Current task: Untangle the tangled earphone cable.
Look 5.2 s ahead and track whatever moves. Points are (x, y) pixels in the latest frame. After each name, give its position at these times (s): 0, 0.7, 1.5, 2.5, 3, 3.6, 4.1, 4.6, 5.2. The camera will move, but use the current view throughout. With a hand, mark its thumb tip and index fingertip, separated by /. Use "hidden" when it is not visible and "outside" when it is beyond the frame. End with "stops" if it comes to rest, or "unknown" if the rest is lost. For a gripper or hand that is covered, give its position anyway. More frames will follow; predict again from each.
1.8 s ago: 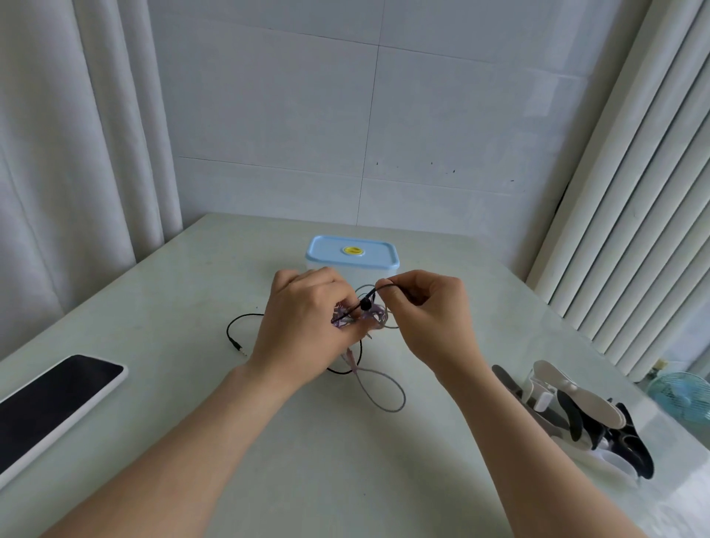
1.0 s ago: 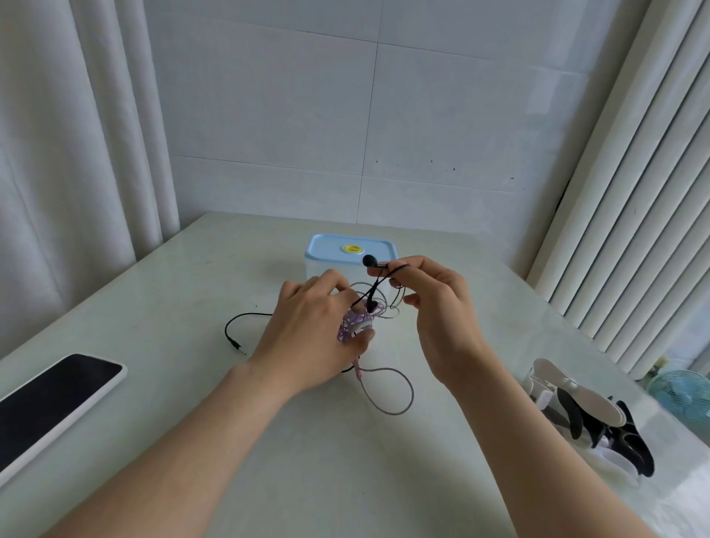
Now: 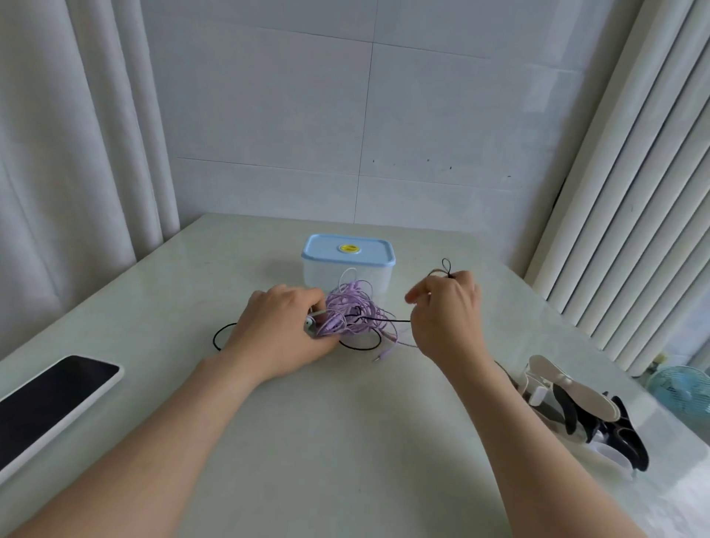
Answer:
black earphones: (402, 321) (368, 310) (377, 268) (389, 289) (378, 304) (348, 277) (349, 289) (357, 299) (368, 282)
tangled bundle of purple and green earphones: (349, 312) (336, 295) (326, 323) (336, 330) (329, 326) (334, 341) (338, 336) (337, 338) (345, 339)
left hand: (343, 335)/(315, 326) (333, 288)/(315, 284) (332, 272)/(335, 294) (341, 287)/(335, 306) (318, 270)/(326, 292) (332, 255)/(328, 292) (328, 272)/(331, 322) (346, 306)/(352, 305) (345, 298)/(344, 317)
right hand: (434, 305)/(407, 298) (366, 298)/(369, 301) (427, 256)/(405, 261) (412, 270)/(401, 274) (413, 298)/(399, 292) (361, 294)/(358, 303) (385, 302)/(369, 292) (373, 298)/(358, 289) (388, 269)/(378, 272)

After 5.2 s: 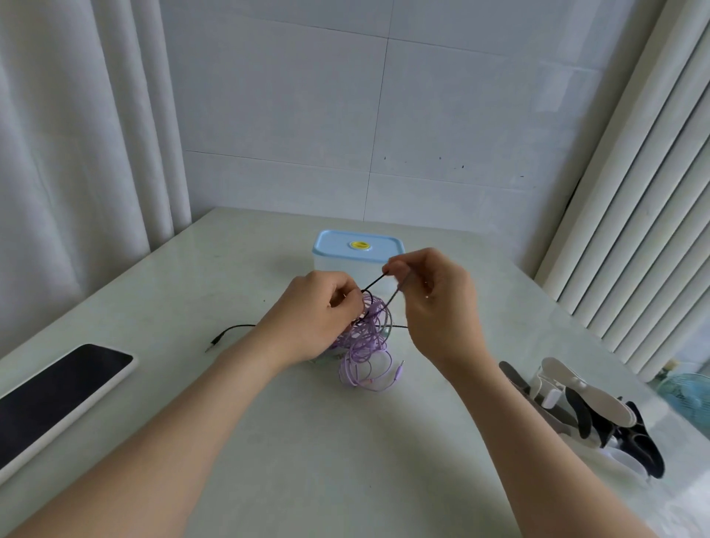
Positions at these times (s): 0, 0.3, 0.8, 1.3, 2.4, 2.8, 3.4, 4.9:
black earphones: (380, 280) (400, 264) (410, 260) (393, 272) (393, 258) (359, 315) (382, 283) (362, 301)
tangled bundle of purple and green earphones: (361, 335) (351, 329) (335, 324) (329, 323) (329, 323) (329, 323) (329, 323) (261, 316)
left hand: (357, 295)/(356, 313) (325, 296)/(312, 310) (298, 283)/(291, 293) (285, 268)/(306, 267) (399, 286)/(390, 324) (252, 234)/(282, 269) (321, 262)/(312, 246) (349, 303)/(345, 303)
right hand: (401, 267)/(392, 269) (472, 233)/(456, 237) (486, 234)/(468, 218) (467, 265)/(445, 275) (440, 249)/(422, 250) (371, 329)/(363, 312) (407, 278)/(393, 295) (377, 306)/(358, 300)

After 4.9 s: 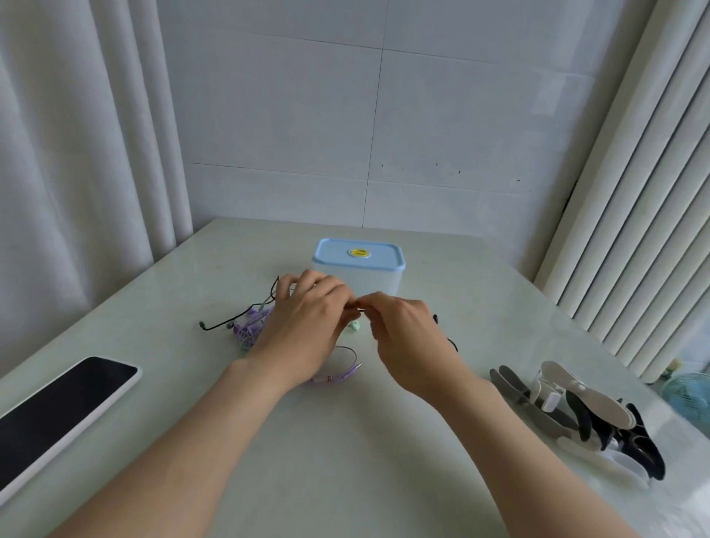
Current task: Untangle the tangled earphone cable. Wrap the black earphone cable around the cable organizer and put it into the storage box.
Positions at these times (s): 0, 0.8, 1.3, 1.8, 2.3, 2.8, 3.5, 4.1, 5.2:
black earphones: (362, 308) (449, 310) (427, 310) (379, 314) (380, 335) (409, 344) (423, 347) (398, 341) (394, 368)
gray cable organizer: (531, 403) (531, 403) (531, 403) (531, 403) (531, 403) (531, 403) hidden hidden (369, 328)
left hand: (349, 311)/(345, 311) (351, 302)/(351, 308) (304, 310)/(319, 308) (348, 299)/(346, 310) (367, 287)/(375, 284) (367, 305)/(375, 315) (381, 306)/(391, 317) (353, 297)/(366, 288) (367, 298)/(365, 303)
right hand: (376, 313)/(358, 307) (369, 318)/(354, 306) (483, 286)/(474, 253) (373, 306)/(366, 330) (378, 290)/(365, 294) (427, 291)/(416, 301) (484, 354)/(477, 342) (373, 271)/(378, 278) (380, 300)/(362, 321)

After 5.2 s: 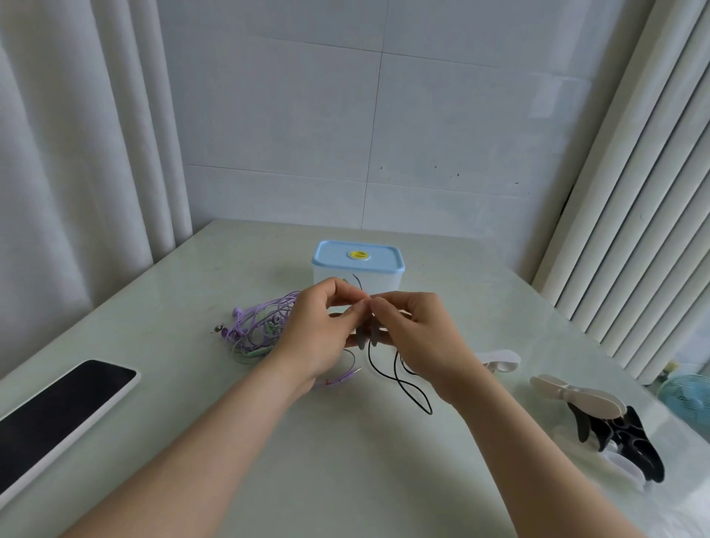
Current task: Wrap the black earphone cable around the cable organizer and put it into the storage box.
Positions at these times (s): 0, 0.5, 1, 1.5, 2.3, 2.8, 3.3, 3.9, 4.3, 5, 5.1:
black earphones: (394, 372) (405, 363) (405, 362) (402, 364) (404, 356) (415, 352) (418, 355) (413, 355) (400, 359) (419, 352) (423, 349)
gray cable organizer: (369, 331) (368, 310) (375, 298) (364, 290) (374, 312) (379, 324) (397, 320) (371, 278) (349, 281) (387, 325) (393, 331)
left hand: (367, 301)/(365, 306) (369, 288)/(362, 299) (368, 296)/(363, 283) (359, 290)/(367, 290) (376, 305)/(368, 301) (382, 328)/(378, 317) (385, 322)/(397, 312) (359, 282)/(377, 274) (340, 278)/(338, 274) (379, 328)/(388, 319) (382, 333)/(395, 323)
right hand: (380, 303)/(362, 324) (385, 297)/(376, 296) (389, 292)/(391, 296) (376, 303)/(372, 316) (396, 300)/(381, 318) (401, 283)/(398, 309) (416, 283)/(415, 299) (404, 291)/(405, 308) (375, 324)/(371, 337) (407, 270)/(409, 307) (422, 264)/(419, 299)

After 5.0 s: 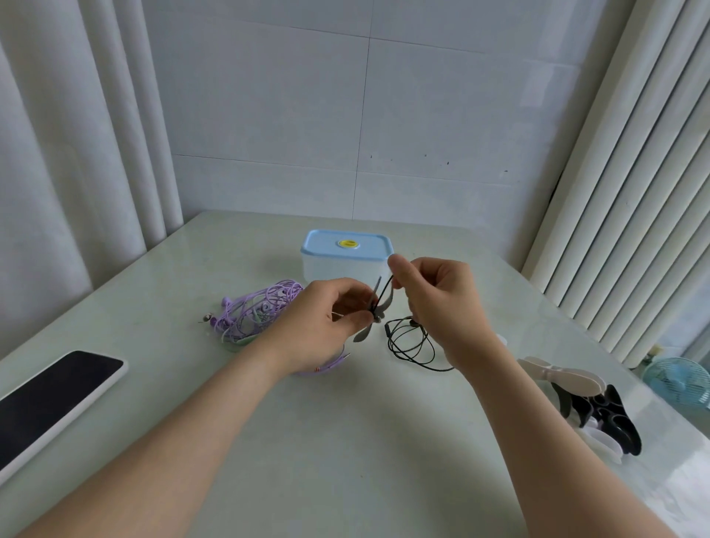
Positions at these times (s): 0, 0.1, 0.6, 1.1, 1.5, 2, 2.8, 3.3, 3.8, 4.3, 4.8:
black earphones: (407, 336) (411, 333) (402, 344) (404, 344) (411, 338) (383, 333) (411, 366) (408, 380) (418, 361) (425, 369) (420, 361)
gray cable organizer: (375, 311) (381, 317) (361, 275) (368, 293) (381, 308) (354, 265) (402, 331) (352, 272) (382, 312) (369, 290) (352, 286)
left hand: (368, 314)/(376, 305) (370, 318)/(383, 309) (353, 278)/(361, 275) (359, 295)/(364, 288) (375, 309)/(383, 302) (351, 270)/(347, 268) (399, 339)/(400, 319) (351, 275)/(350, 270) (380, 317)/(382, 305) (365, 296)/(369, 284) (351, 294)/(353, 281)
right hand: (394, 256)/(396, 292) (409, 249)/(406, 283) (378, 294)/(385, 326) (378, 284)/(371, 316) (411, 257)/(402, 286) (379, 304)/(370, 332) (428, 262)/(421, 277) (377, 320)/(380, 339) (401, 262)/(396, 286) (386, 292)/(401, 325) (391, 265)/(385, 289)

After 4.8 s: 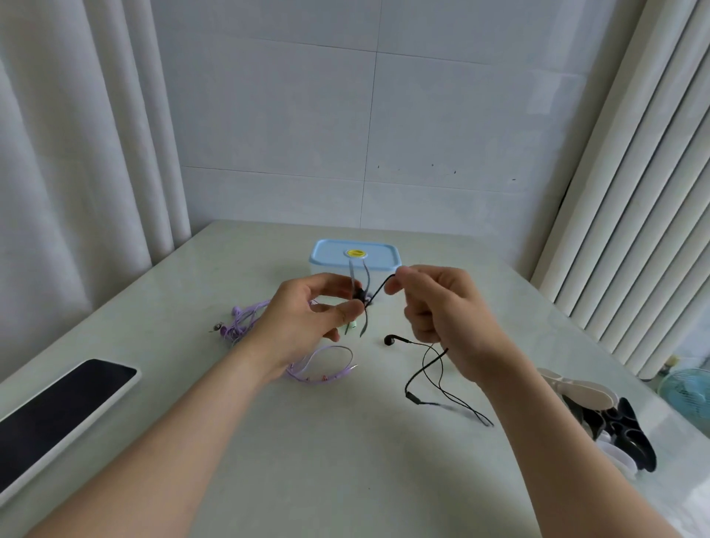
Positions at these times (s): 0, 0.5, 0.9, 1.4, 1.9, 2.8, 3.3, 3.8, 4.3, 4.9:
black earphones: (427, 372) (428, 376) (451, 392) (436, 354) (368, 326) (381, 308) (387, 327) (403, 353) (368, 331) (398, 328)
gray cable organizer: (359, 296) (380, 299) (348, 284) (395, 321) (349, 284) (371, 279) (368, 301) (385, 311) (353, 289) (393, 325)
left hand: (359, 304)/(360, 291) (375, 304)/(380, 294) (355, 289)/(340, 286) (389, 331)/(394, 315) (351, 287)/(339, 286) (365, 280)/(365, 278) (362, 305)/(364, 295) (372, 315)/(384, 308) (346, 282)/(347, 284) (384, 330)/(393, 317)
right hand: (398, 276)/(393, 300) (404, 292)/(402, 320) (368, 318)/(374, 350) (416, 278)/(417, 305) (370, 317)/(374, 348) (394, 302)/(398, 332) (404, 269)/(400, 296) (411, 283)/(403, 307) (377, 340)/(369, 360) (404, 285)/(415, 318)

